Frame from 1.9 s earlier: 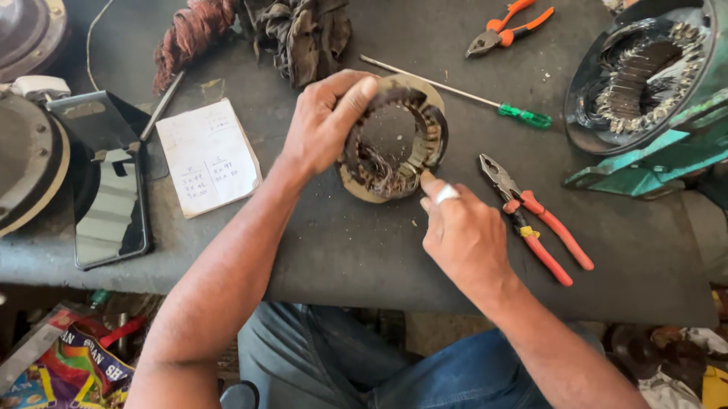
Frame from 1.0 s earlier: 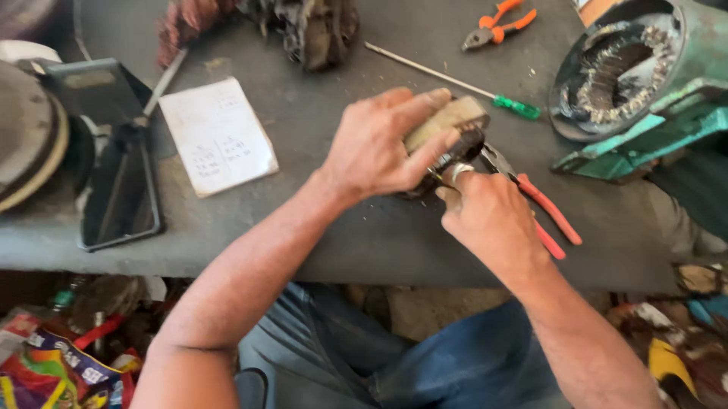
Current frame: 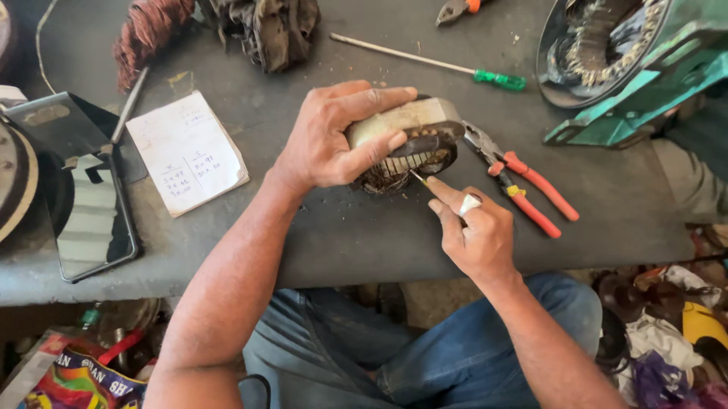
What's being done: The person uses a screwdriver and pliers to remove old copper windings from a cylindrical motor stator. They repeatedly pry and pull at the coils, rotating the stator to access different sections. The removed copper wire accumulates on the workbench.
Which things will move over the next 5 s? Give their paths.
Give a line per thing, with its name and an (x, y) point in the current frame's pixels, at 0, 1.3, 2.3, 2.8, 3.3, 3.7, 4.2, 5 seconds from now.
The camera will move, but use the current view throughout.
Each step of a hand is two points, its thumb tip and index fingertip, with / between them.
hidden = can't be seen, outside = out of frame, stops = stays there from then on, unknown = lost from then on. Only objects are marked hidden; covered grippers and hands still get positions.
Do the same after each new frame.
round motor stator with burnt windings: (405, 143) (410, 148) (397, 145) (392, 144) (389, 146) (393, 147) (403, 154) (404, 151)
small yellow screwdriver: (425, 182) hidden (517, 141) (505, 142) stops
red-handled pliers with yellow tape: (510, 173) (510, 173) (510, 173) (499, 235) (455, 260) (456, 246) (457, 237) (438, 233)
left hand: (398, 140)/(407, 89) (411, 157)/(420, 108) (388, 121)/(398, 84) (384, 115)/(394, 81) (385, 117)/(394, 83) (391, 128)/(402, 89) (401, 152)/(417, 109) (405, 144)/(419, 103)
right hand: (436, 201)/(433, 179) (418, 203)/(419, 204) (537, 154)/(551, 136) (506, 261)/(517, 250) (496, 274)/(462, 252) (503, 260)/(458, 240) (515, 249)/(457, 231) (443, 268)/(450, 251)

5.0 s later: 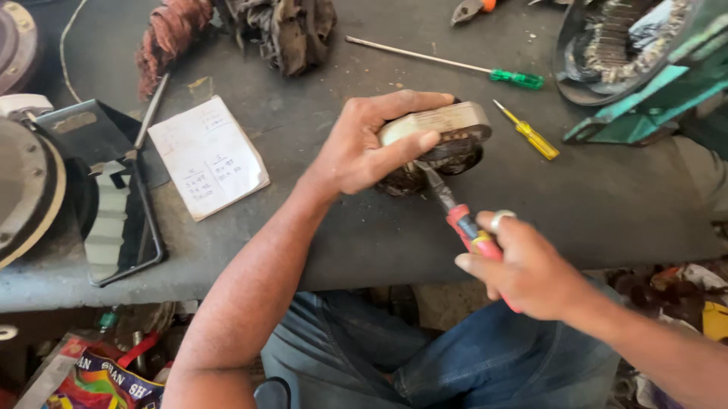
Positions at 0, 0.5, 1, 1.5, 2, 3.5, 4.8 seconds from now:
round motor stator with burnt windings: (432, 143) (430, 150) (431, 148) (423, 139) (434, 138) (434, 133) (406, 115)
small yellow screwdriver: (526, 131) (526, 131) (526, 131) (526, 131) (526, 131) (520, 122) (452, 163)
red-handled pliers with yellow tape: (466, 225) (467, 232) (444, 218) (451, 208) (448, 211) (541, 182) (541, 182)
left hand: (434, 137)/(446, 95) (426, 141)/(441, 105) (428, 151)/(442, 111) (417, 123)/(431, 91) (429, 134)/(443, 92) (404, 142)/(415, 95) (372, 97)/(383, 59)
right hand: (470, 261)/(476, 245) (478, 242)/(451, 228) (456, 248)/(450, 218) (461, 237)/(451, 211) (452, 241)/(452, 220) (522, 140)/(525, 121) (463, 170)/(457, 162)

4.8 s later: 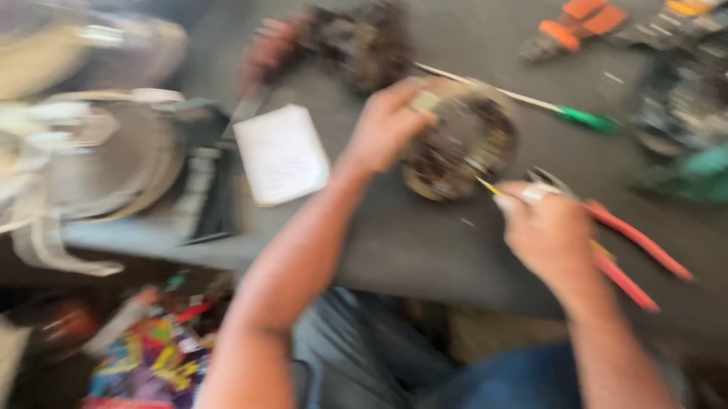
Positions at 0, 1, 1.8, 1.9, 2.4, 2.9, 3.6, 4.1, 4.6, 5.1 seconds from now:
round motor stator with burnt windings: (458, 141) (482, 132) (489, 149) (491, 149) (495, 156) (486, 158) stops
small yellow screwdriver: (498, 192) hidden (584, 220) (616, 202) (609, 166) stops
red-handled pliers with yellow tape: (594, 227) (594, 227) (594, 227) (594, 227) (601, 224) (529, 276) (509, 247) (486, 232) (509, 245) (485, 226)
left hand: (428, 122)/(445, 91) (459, 121)/(472, 76) (461, 148)/(485, 99) (462, 147)/(487, 96) (491, 148)/(522, 118) (490, 146)/(522, 123) (482, 153)/(513, 128) (480, 136)/(510, 113) (484, 155)/(513, 132) (486, 148)/(514, 123)
right hand: (509, 200)/(505, 192) (507, 179)/(517, 184) (581, 224)/(590, 209) (617, 207)/(630, 184) (588, 250)/(609, 242) (542, 316)/(524, 296) (545, 275)/(512, 271) (483, 278)/(486, 257) (546, 266)/(502, 247) (492, 258)/(494, 241)

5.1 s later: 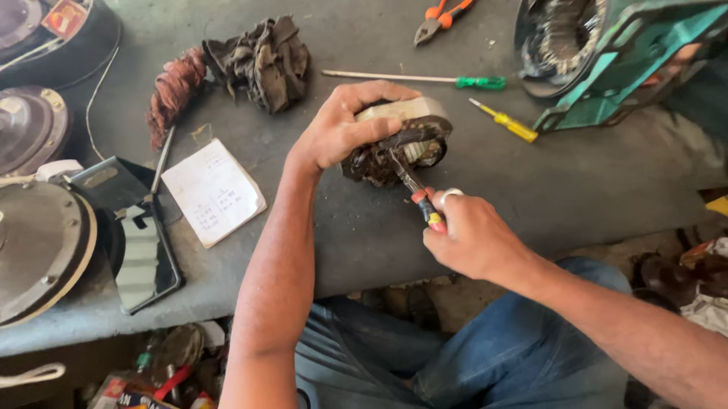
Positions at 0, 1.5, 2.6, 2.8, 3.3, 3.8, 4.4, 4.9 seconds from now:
round motor stator with burnt windings: (397, 141) (413, 137) (394, 121) (390, 121) (400, 134) (394, 132) (375, 122) (372, 115)
small yellow screwdriver: (504, 120) (504, 120) (504, 120) (504, 120) (504, 120) (501, 108) (431, 158) (431, 157)
red-handled pliers with yellow tape: (424, 201) (438, 188) (463, 163) (472, 184) (514, 172) stops
left hand: (397, 129)/(416, 101) (412, 121)/(425, 94) (374, 78)/(393, 58) (374, 93)/(389, 65) (387, 143)/(396, 119) (386, 130)/(392, 83) (350, 69)/(367, 65) (340, 58)/(356, 72)
right hand: (439, 228)/(436, 212) (449, 218)/(435, 191) (478, 175)/(454, 160) (484, 207)/(455, 175) (514, 148)/(521, 127) (497, 120)/(497, 105) (446, 162)/(438, 148) (436, 159)/(433, 146)

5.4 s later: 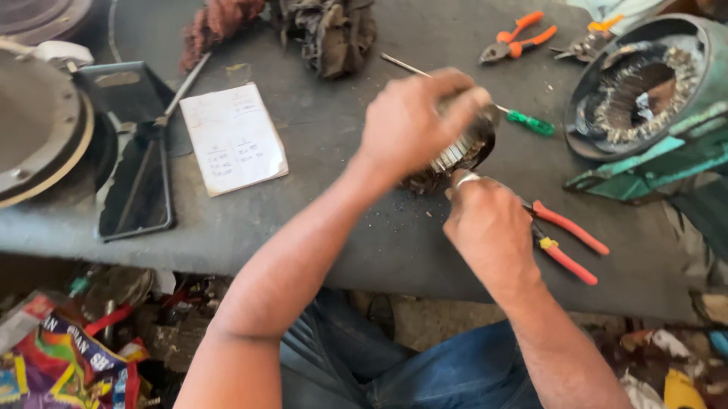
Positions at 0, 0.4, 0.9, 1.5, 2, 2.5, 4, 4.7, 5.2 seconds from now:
round motor stator with burnt windings: (448, 142) (463, 148) (434, 130) (434, 136) (436, 140) (437, 134) (466, 144) (466, 147) (458, 148)
small yellow screwdriver: (465, 184) (453, 186) (579, 163) stops
red-handled pliers with yellow tape: (541, 227) (541, 227) (541, 227) (498, 260) (484, 240) (486, 238) (473, 221) (462, 220) (454, 210)
left hand: (477, 95)/(467, 86) (497, 120)/(481, 103) (447, 80)/(452, 75) (452, 87)/(456, 83) (462, 98)/(461, 88) (453, 85)/(458, 83) (505, 117)/(492, 94) (500, 122)/(492, 99) (494, 124)/(487, 103)
right hand: (460, 193)/(460, 192) (454, 208)/(458, 203) (540, 211)/(571, 198) (512, 290)/(490, 269) (513, 267)/(486, 258) (512, 251)/(488, 253) (483, 248)/(476, 218) (472, 254)/(463, 229) (446, 237)/(455, 222)

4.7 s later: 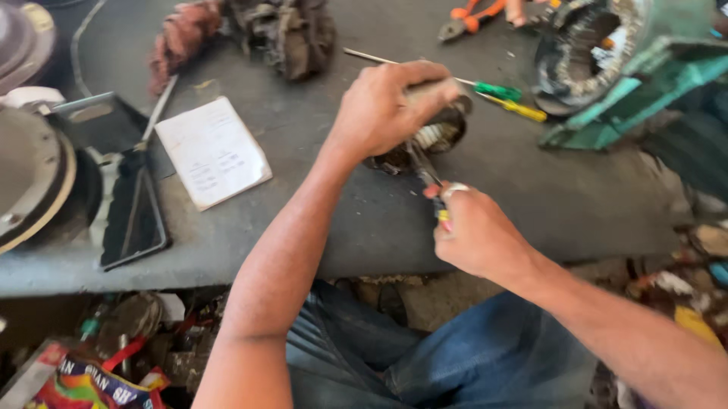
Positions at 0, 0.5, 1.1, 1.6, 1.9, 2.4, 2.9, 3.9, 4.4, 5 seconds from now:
round motor stator with burnt windings: (423, 125) (416, 127) (402, 136) (405, 134) (399, 128) (392, 132) (402, 146) (391, 123) (388, 107) (392, 112)
red-handled pliers with yellow tape: (438, 197) (430, 189) (457, 209) (520, 170) stops
left hand: (448, 94)/(439, 76) (443, 97)/(435, 80) (400, 123)/(407, 117) (394, 110)/(406, 128) (386, 101)/(392, 118) (369, 139)/(368, 124) (381, 165)/(376, 131) (392, 117)/(396, 113) (395, 117)/(391, 103) (380, 141)/(383, 110)
right hand: (453, 227)/(441, 205) (426, 215)/(432, 200) (469, 231)/(458, 225) (488, 168)/(500, 119) (431, 83)/(412, 79) (437, 91)/(422, 87) (441, 98)/(433, 105) (403, 174)/(428, 78) (390, 168)/(439, 62) (389, 179)/(431, 80)

